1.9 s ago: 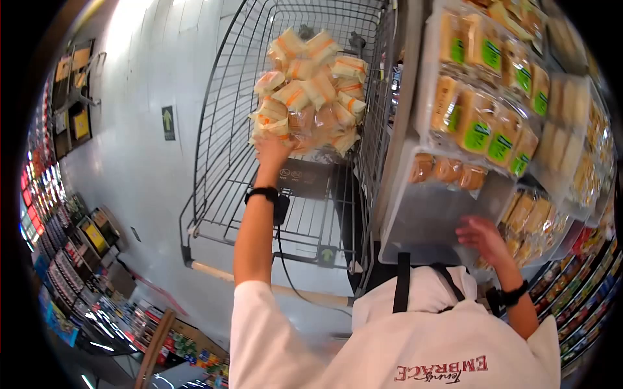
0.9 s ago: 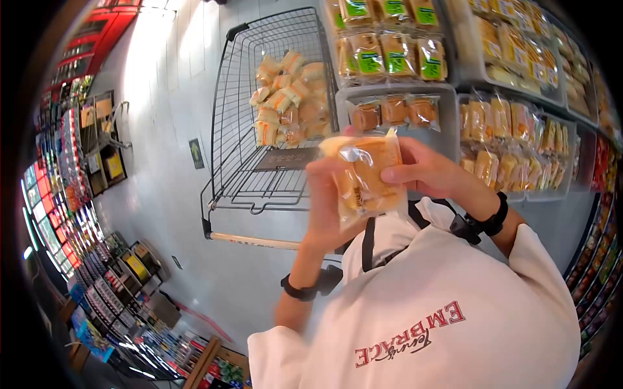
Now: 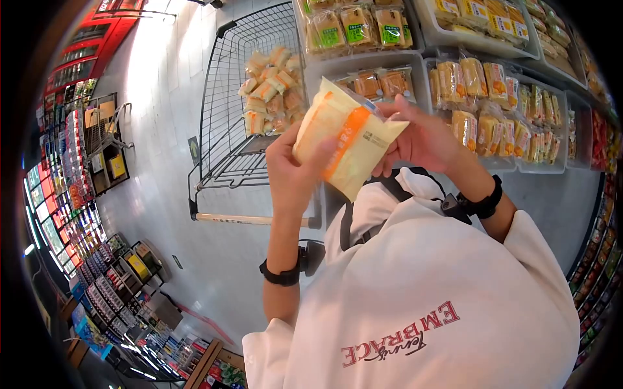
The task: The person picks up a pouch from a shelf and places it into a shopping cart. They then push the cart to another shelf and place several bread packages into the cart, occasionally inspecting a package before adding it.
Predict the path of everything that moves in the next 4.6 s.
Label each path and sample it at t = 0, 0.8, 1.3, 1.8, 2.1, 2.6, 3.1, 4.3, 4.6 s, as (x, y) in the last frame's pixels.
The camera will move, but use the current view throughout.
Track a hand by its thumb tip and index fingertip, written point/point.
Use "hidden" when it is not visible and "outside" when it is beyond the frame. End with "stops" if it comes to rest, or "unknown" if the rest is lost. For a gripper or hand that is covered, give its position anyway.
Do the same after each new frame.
cream and orange bread packet: (346, 138) (350, 127) stops
cream and orange bread packet: hidden hidden hidden (277, 124) (280, 125) (277, 107) (345, 103) (365, 108) (377, 110)
left hand: (331, 134)/(327, 121) (292, 119)/(292, 121) (268, 123)/(265, 126) (283, 120)/(280, 124) (282, 119)/(281, 119) (269, 119)/(266, 102) (318, 127)/(289, 87) (324, 112)/(325, 93) (353, 143)/(357, 128)
right hand: (400, 91)/(365, 122) (363, 115)/(357, 114) (342, 122)/(354, 119) (360, 119)/(367, 123) (364, 98)/(366, 104) (318, 75)/(315, 84) (381, 110)/(360, 86) (393, 133)/(370, 86) (385, 95)/(381, 89)

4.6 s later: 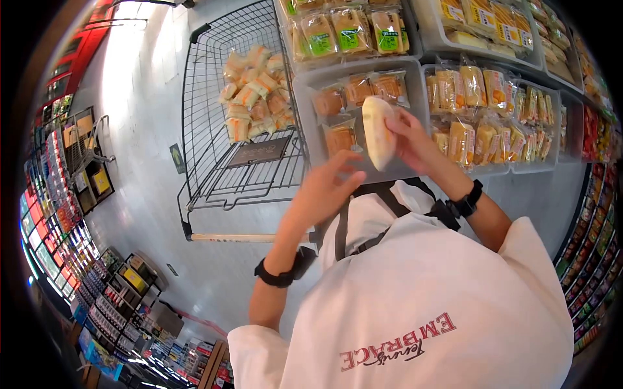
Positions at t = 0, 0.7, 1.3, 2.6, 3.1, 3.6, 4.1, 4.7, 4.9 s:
cream and orange bread packet: (379, 132) (374, 126) (371, 124) (371, 124) (371, 124) (371, 124) (364, 121) (360, 125) (361, 125)
cream and orange bread packet: hidden (258, 111) (261, 114) (401, 168) (399, 165) (417, 131) (400, 117) (392, 118) (391, 117)
left hand: (356, 173)/(359, 155) (261, 123)/(260, 123) (259, 110)/(259, 112) (366, 165)/(366, 149) (370, 162)/(368, 150) (400, 148)/(412, 141) (372, 139)/(381, 130) (359, 140)/(371, 132) (356, 140)/(368, 132)
right hand: (388, 118)/(380, 105) (376, 132)/(390, 118) (386, 120)/(391, 116) (407, 138)/(386, 142) (403, 124)/(386, 143) (439, 134)/(442, 118) (391, 147)/(389, 117) (385, 129)/(380, 115) (384, 122)/(382, 110)

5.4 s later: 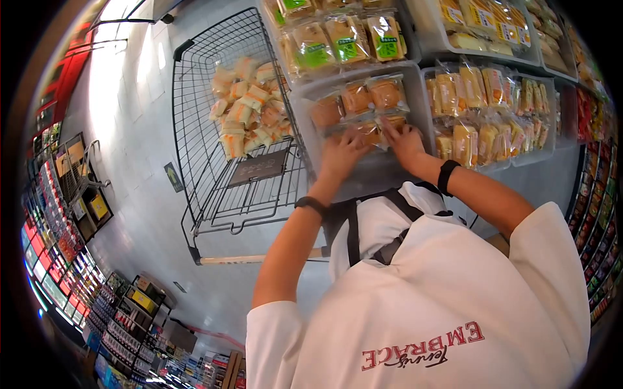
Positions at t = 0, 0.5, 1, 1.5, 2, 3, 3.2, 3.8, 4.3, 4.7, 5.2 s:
cream and orange bread packet: hidden hidden (257, 99) (247, 115) (368, 167) (406, 209) (405, 215) (413, 219) (366, 135) (325, 110) (327, 111)
cream and orange bread packet: hidden hidden (242, 114) (223, 126) (308, 177) (333, 179) (331, 191) (341, 213) (298, 207) (290, 202) (296, 193)
left hand: (359, 150)/(369, 144) (246, 117)/(246, 116) (254, 94)/(244, 103) (238, 117)/(230, 120) (368, 206)/(326, 185) (357, 227)/(353, 199) (361, 240)/(357, 214) (391, 259)/(374, 235) (318, 230)/(312, 221) (293, 229)/(247, 223) (303, 217)/(279, 197)
right hand: (402, 145)/(386, 124) (377, 157)/(372, 134) (354, 136)/(350, 129) (356, 118)/(352, 109) (389, 181)/(366, 138) (421, 194)/(431, 198) (417, 198)/(428, 200) (422, 202)/(437, 206) (382, 159)/(384, 133) (327, 114)/(334, 122) (341, 122)/(354, 106)

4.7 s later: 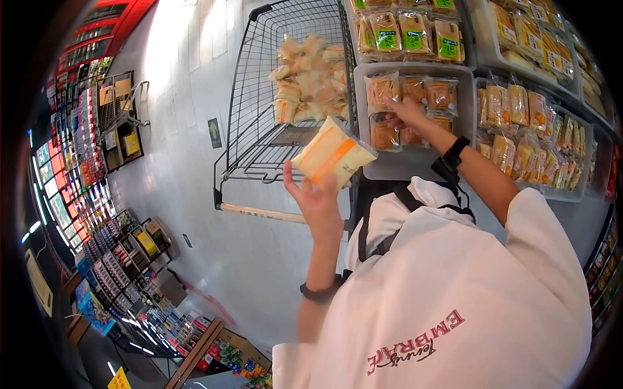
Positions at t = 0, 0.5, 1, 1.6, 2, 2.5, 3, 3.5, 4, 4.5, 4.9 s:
cream and orange bread packet: (334, 155) (342, 147) (399, 143) (429, 94) (414, 92) stops
cream and orange bread packet: hidden hidden hidden hidden hidden (326, 98) (359, 88) (422, 130) (430, 127) (448, 95) (446, 96)
left hand: (332, 173)/(288, 161) (344, 164)/(326, 144) (378, 142)/(371, 125) (342, 121)/(346, 122) (298, 110)/(294, 112) (332, 96)/(326, 100) (348, 94)/(352, 95) (411, 136)/(422, 154) (416, 118)/(428, 106) (322, 85)/(316, 80) (345, 83)/(329, 81)
right hand: (385, 95)/(388, 106) (396, 103)/(410, 94) (432, 125)/(413, 107) (431, 97)/(441, 91) (426, 90)/(436, 81) (427, 111)/(425, 109) (398, 104)/(400, 66) (452, 155)/(456, 141) (441, 141)/(439, 105) (455, 106)/(453, 108) (454, 105)/(446, 118)

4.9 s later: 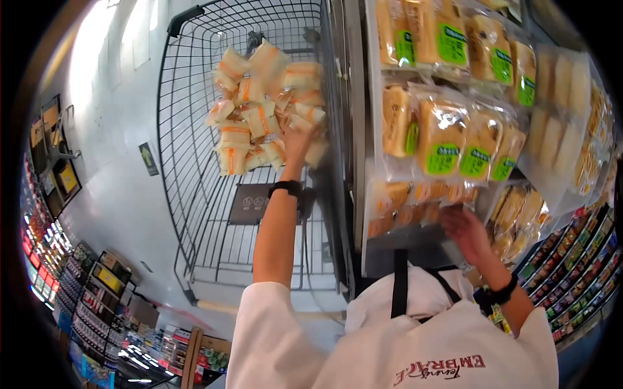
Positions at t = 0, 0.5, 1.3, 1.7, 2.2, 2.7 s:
cream and orange bread packet: hidden (304, 126) (412, 345) (473, 350) (452, 358) (418, 357)
cream and orange bread packet: hidden hidden (374, 315) (399, 347) (375, 359) (339, 359)
left hand: (313, 122)/(289, 116) (312, 123)/(296, 110) (363, 336)/(353, 326) (389, 360)/(383, 335) (363, 366)/(363, 354) (325, 365)/(323, 355)
right hand: (469, 204)/(454, 209) (466, 220)/(458, 219) (430, 360)/(453, 356) (497, 348)/(471, 336) (470, 361)/(450, 345) (431, 370)/(425, 337)

